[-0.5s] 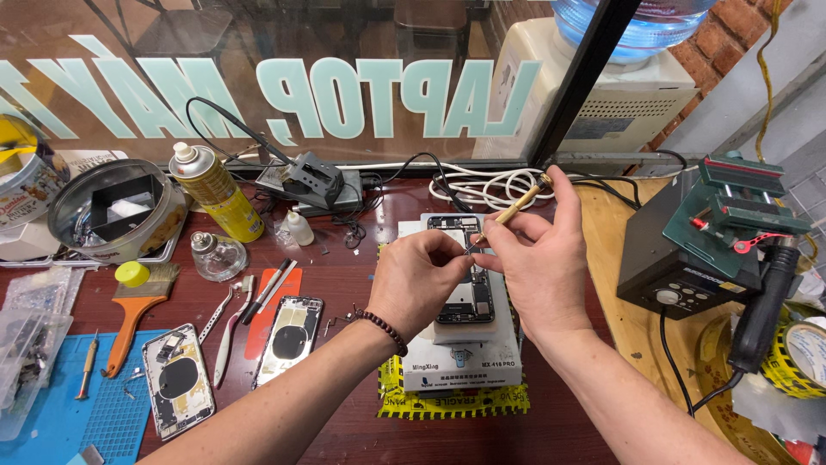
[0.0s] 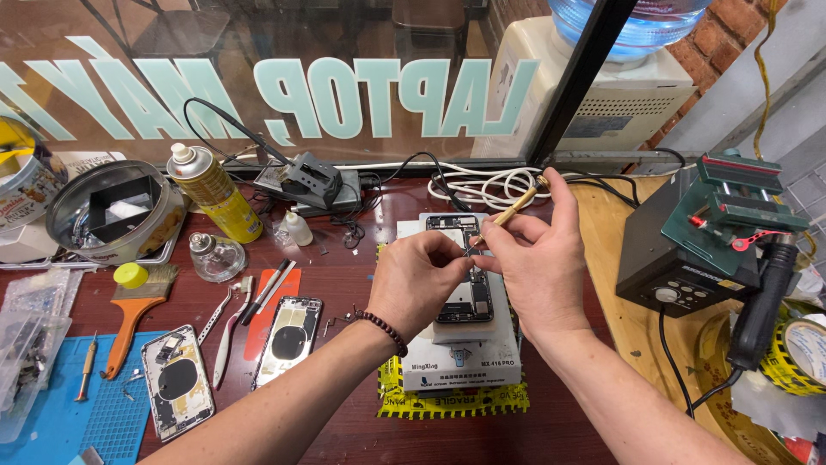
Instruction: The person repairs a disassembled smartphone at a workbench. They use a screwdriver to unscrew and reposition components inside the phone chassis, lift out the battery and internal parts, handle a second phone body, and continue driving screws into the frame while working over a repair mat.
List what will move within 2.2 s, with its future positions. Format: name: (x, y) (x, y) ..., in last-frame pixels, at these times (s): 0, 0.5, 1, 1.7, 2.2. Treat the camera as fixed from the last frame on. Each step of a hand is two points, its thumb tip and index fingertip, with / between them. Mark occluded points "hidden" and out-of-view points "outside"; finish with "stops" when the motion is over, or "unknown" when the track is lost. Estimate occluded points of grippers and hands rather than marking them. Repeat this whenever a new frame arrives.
gold precision screwdriver: (514, 209) (522, 213) (510, 230) (470, 271) (472, 264)
left hand: (469, 260)/(459, 261) (451, 257)/(448, 245) (450, 252)/(453, 252) (456, 245)/(455, 254) (433, 212)/(432, 210)
right hand: (488, 222)/(546, 172) (508, 218)/(549, 191) (527, 226)/(534, 227) (465, 258)/(463, 251) (458, 239)/(461, 233)

